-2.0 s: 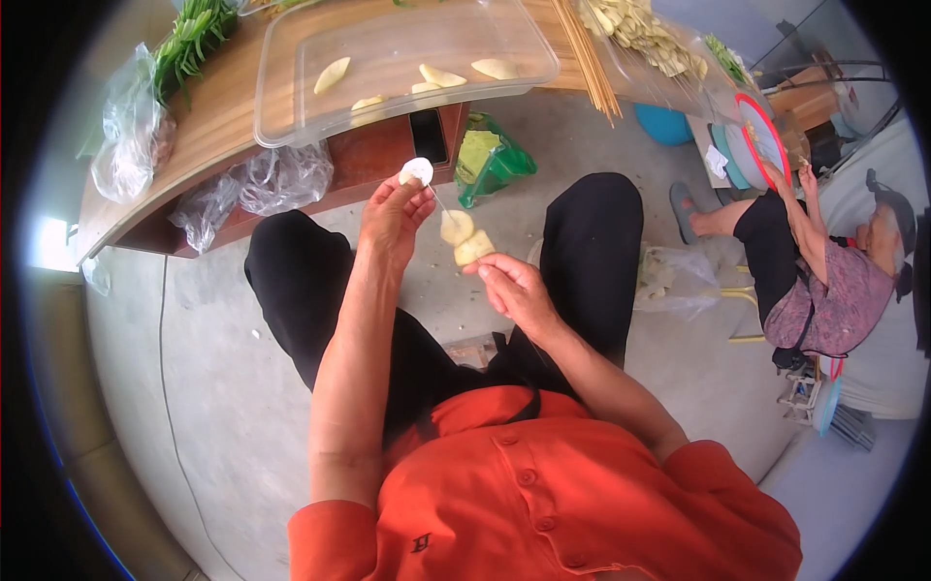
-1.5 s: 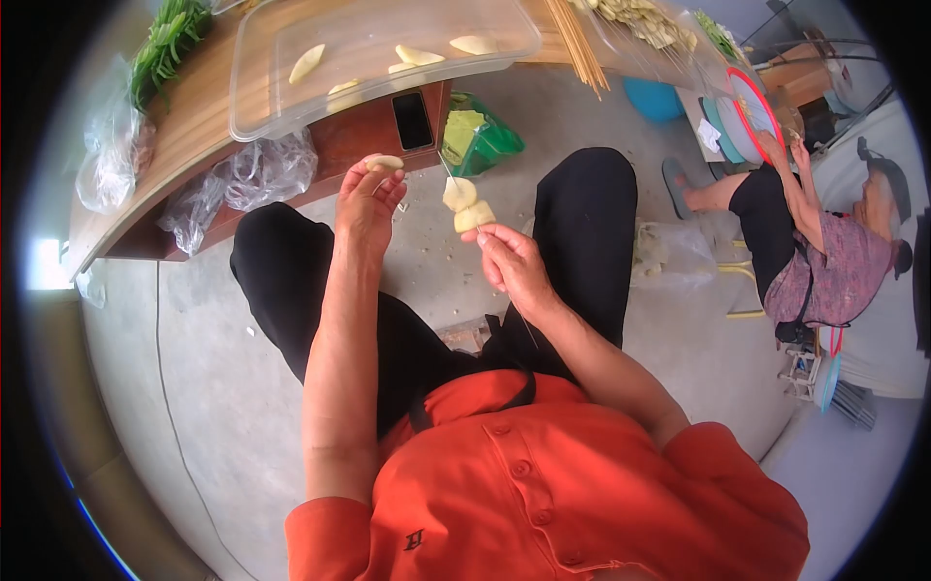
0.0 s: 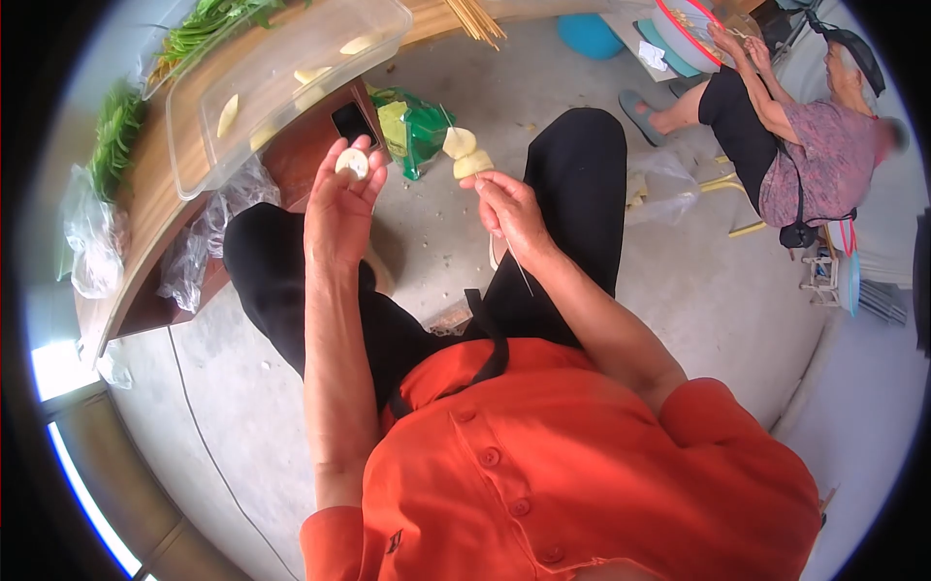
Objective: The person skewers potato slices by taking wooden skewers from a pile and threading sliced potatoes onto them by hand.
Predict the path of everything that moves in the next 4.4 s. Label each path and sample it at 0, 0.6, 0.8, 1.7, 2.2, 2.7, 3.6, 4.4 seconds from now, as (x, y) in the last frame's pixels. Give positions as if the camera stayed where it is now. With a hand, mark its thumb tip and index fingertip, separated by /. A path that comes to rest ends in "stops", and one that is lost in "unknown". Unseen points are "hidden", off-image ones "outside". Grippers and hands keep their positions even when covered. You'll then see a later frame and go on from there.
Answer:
round potato slice: (352, 164) (325, 191) (323, 199) (320, 208) (313, 216) (321, 208) (321, 208) (308, 179)
wooden skewer with potato slices: (473, 166) (470, 169) (444, 173) (461, 181) (431, 186) (423, 183) (448, 193) (424, 199)
left hand: (346, 172)/(347, 144) (320, 197)/(319, 174) (319, 204)/(317, 183) (318, 211)/(316, 192) (308, 221)/(304, 200) (317, 211)/(314, 191) (317, 214)/(314, 191) (299, 187)/(292, 144)
right hand: (479, 184)/(463, 189) (481, 188)/(465, 196) (458, 190)/(444, 199) (475, 199)/(461, 208) (446, 203)/(434, 214) (440, 202)/(428, 211) (461, 210)/(449, 219) (439, 215)/(429, 223)

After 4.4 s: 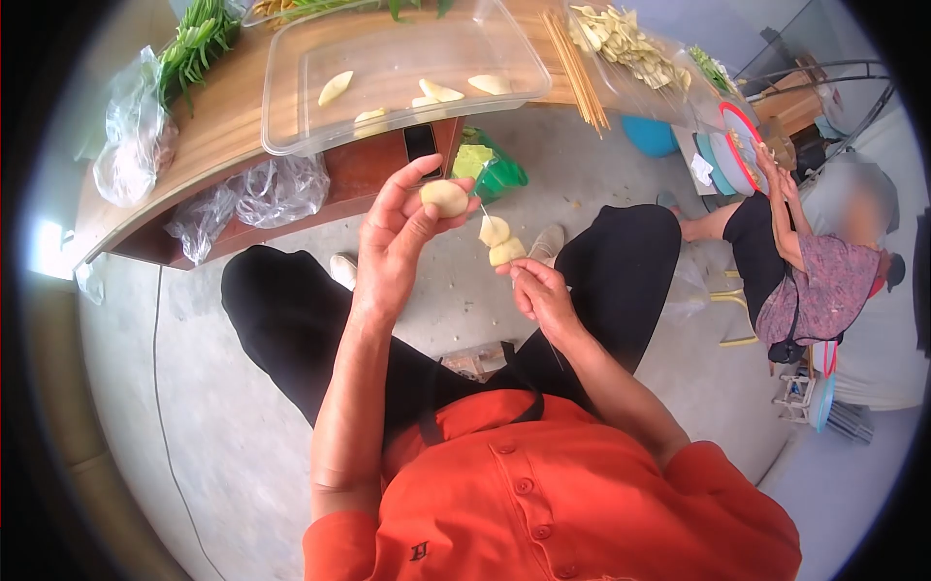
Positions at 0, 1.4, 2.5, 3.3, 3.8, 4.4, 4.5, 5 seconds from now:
round potato slice: (444, 199) (358, 208) (406, 202) (406, 207) (407, 210) (412, 212) stops
wooden skewer with potato slices: (505, 251) (428, 260) (454, 257) stops
left hand: (437, 203)/(435, 157) (350, 214)/(353, 211) (398, 208)/(399, 201) (398, 212)/(397, 205) (399, 214)/(399, 207) (397, 211)/(402, 213) stops
right hand: (516, 270)/(501, 274) (441, 277)/(431, 284) (466, 276)/(455, 283) unknown

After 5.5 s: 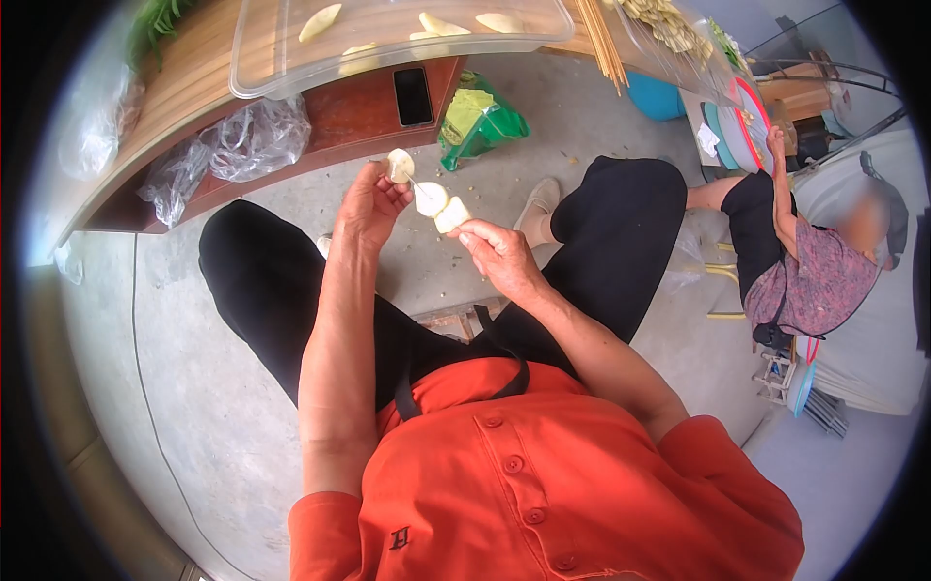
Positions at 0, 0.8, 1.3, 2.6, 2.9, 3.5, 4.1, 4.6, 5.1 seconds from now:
round potato slice: (400, 166) (397, 163) (392, 158) outside outside hidden hidden hidden hidden
wooden skewer with potato slices: (449, 215) (440, 205) (435, 202) (632, 16) outside hidden hidden hidden hidden
left hand: (383, 162)/(394, 162) (389, 160)/(407, 155) (382, 161)/(399, 153) (384, 173)/(409, 169) (385, 176)/(409, 173) (382, 182)/(404, 180) (391, 180)/(412, 178) (386, 190)/(405, 188) (393, 195)/(408, 195)
right hand: (464, 239)/(454, 238) (460, 234)/(449, 232) (459, 234)/(448, 238) (676, 99)/(661, 92) (710, 27)/(704, 28) (669, 15)/(666, 7) (626, 111)/(620, 107) (607, 82)/(606, 65) (623, 77)/(617, 69)

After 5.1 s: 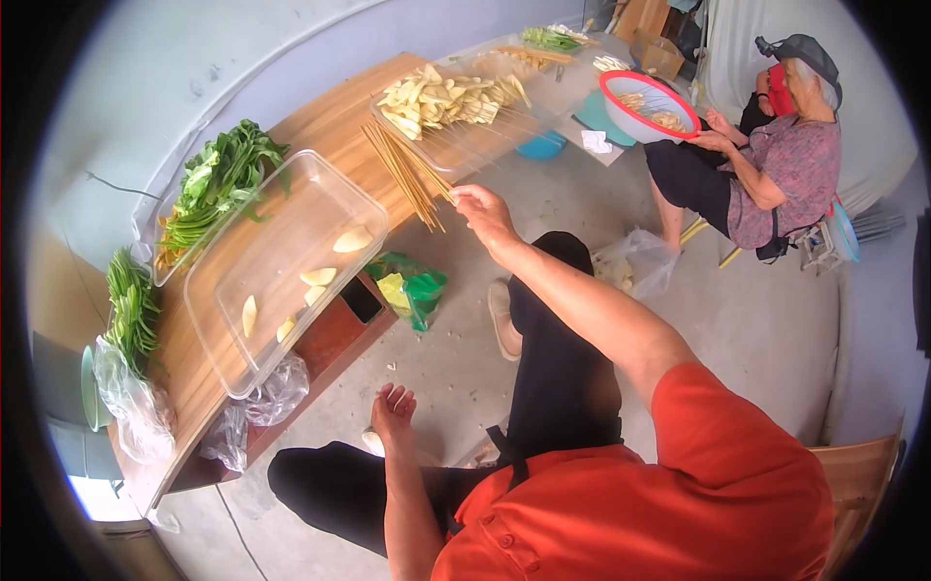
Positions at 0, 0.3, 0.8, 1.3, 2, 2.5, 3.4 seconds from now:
bare wooden skewer: hidden hidden (410, 168) (418, 171) (425, 331) (452, 292) (436, 316)
left hand: (379, 393)/(391, 386) (383, 392)/(394, 385) (382, 393)/(394, 385) (383, 392)/(395, 385) (424, 349)/(436, 334) (444, 380)/(450, 373) (354, 247)/(341, 233)
right hand: (458, 202)/(450, 198) (451, 205)/(451, 203) (439, 207)/(445, 214) (452, 207)/(456, 216) (467, 397)/(470, 407) (450, 318)/(437, 331) (435, 320)/(423, 335)

